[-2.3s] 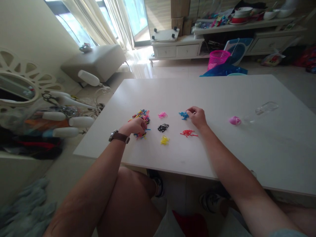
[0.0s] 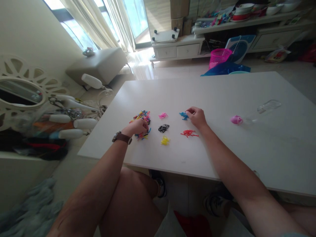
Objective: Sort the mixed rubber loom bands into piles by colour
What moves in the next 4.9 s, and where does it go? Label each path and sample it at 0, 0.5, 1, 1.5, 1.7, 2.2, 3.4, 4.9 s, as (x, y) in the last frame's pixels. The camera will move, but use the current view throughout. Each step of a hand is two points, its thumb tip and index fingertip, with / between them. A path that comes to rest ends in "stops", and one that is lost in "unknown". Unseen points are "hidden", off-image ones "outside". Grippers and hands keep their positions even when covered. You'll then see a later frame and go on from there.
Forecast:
blue loom band: hidden hidden (173, 119) (183, 111) (188, 108) (186, 112) hidden hidden
left hand: (145, 132)/(147, 132) (155, 126)/(155, 125) (171, 120)/(173, 120) (170, 119)/(171, 119) (168, 119)/(168, 120) (166, 122)/(166, 123) (167, 139)/(168, 138) (149, 125)/(148, 124)
right hand: (187, 112)/(186, 113) (186, 111)/(185, 113) (175, 121)/(173, 122) (185, 111)/(183, 113) (189, 110)/(189, 112) (188, 114)/(188, 114) (189, 112)/(188, 114) (190, 112)/(189, 113)

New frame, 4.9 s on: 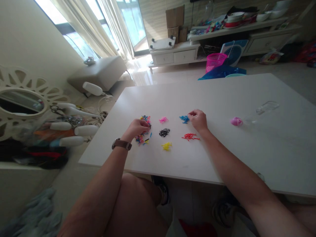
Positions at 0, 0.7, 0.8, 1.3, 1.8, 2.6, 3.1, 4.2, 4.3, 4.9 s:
blue loom band: (151, 135) (153, 134) (157, 133) (172, 126) (173, 123) (171, 124) (171, 124) (172, 121) (171, 121) (186, 114)
left hand: (150, 130)/(149, 129) (154, 134)/(153, 134) (159, 132)/(158, 132) (172, 128)/(171, 128) (171, 126)/(171, 127) (168, 126)/(168, 128) (168, 125)/(168, 127) (167, 124)/(167, 126) (168, 124)/(167, 126) (147, 120)/(145, 122)
right hand: (189, 115)/(188, 116) (194, 112)/(197, 104) (191, 112)/(189, 108) (174, 126)/(173, 127) (174, 124)/(174, 126) (175, 123)/(176, 126) (175, 123)/(176, 126) (178, 120)/(178, 122) (177, 121)/(177, 123) (188, 114)/(188, 115)

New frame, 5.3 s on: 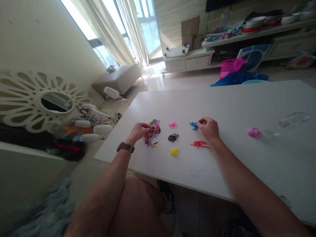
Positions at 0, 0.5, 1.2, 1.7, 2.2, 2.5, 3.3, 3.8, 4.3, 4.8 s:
left hand: (151, 129)/(151, 130) (152, 133)/(151, 133) (151, 130)/(149, 129) (150, 129)/(148, 131) (148, 129)/(148, 129) (150, 130)/(149, 131) (150, 131)/(149, 132) (149, 133)/(151, 132) (148, 130)/(146, 128) (176, 129)/(174, 127)
right hand: (199, 123)/(199, 124) (200, 122)/(199, 124) (199, 122)/(198, 124) (199, 122)/(198, 124) (199, 122)/(198, 124) (198, 122)/(198, 124) (198, 122)/(197, 124) (197, 123)/(197, 124) (197, 122)/(197, 124) (180, 130)/(177, 127)

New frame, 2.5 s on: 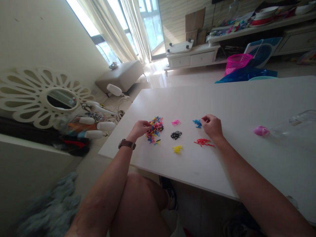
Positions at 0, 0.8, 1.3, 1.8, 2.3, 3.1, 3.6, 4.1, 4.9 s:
red loom band: hidden hidden hidden hidden (178, 125) (202, 139) hidden hidden hidden
left hand: (153, 128)/(152, 128) (153, 128)/(152, 129) (152, 130)/(154, 130) (151, 127)/(149, 126) (179, 126)/(177, 124) (185, 131)/(182, 129) (185, 132)/(182, 130) (187, 134)/(185, 131) (185, 132)/(185, 133)
right hand: (202, 120)/(201, 122) (201, 120)/(201, 122) (201, 120)/(200, 122) (201, 120)/(200, 122) (183, 128)/(181, 124) (205, 138)/(205, 140) (195, 142)/(200, 145) (187, 134)/(186, 132) (187, 132)/(187, 131)

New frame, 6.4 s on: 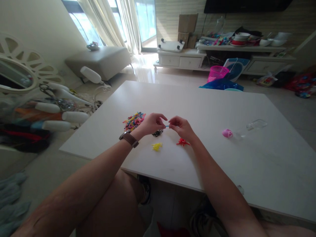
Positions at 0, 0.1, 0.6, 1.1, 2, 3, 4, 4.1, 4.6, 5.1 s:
blue loom band: (167, 126) (167, 126) (168, 124) (179, 116) hidden hidden hidden hidden hidden hidden
left hand: (165, 128)/(167, 123) (165, 128)/(168, 123) (164, 126)/(166, 121) (164, 124)/(165, 119) (138, 118)/(138, 116) (131, 130)/(132, 130) (132, 129)/(134, 127) (133, 130)/(136, 128) stops
right hand: (168, 126)/(169, 123) (169, 126)/(170, 123) (172, 123)/(174, 121) (180, 116)/(183, 116) (182, 120)/(182, 117) (178, 122)/(179, 114) stops

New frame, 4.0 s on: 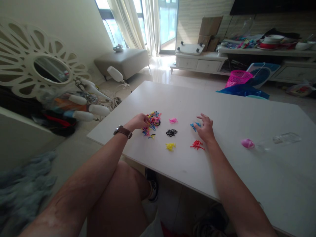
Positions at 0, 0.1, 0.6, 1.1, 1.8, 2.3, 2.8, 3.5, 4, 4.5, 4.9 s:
blue loom band: hidden hidden hidden hidden hidden hidden hidden (184, 124) (186, 123) (202, 123) hidden
left hand: (149, 126)/(150, 124) (150, 127)/(151, 125) (150, 127)/(151, 127) (151, 126)/(150, 126) (150, 127)/(151, 127) (149, 125)/(150, 125) (180, 127)/(180, 128) (184, 125)/(182, 124) (187, 122)/(182, 122) (186, 125)/(182, 125) (188, 127)/(185, 127)
right hand: (194, 124)/(196, 117) (194, 124)/(196, 118) (194, 124)/(195, 119) (195, 124)/(195, 119) (191, 124)/(189, 123) (191, 123)/(189, 124) (180, 128)/(179, 127) (185, 124)/(184, 124) (187, 122)/(187, 122) (197, 121)/(199, 122) (185, 125)/(184, 125)

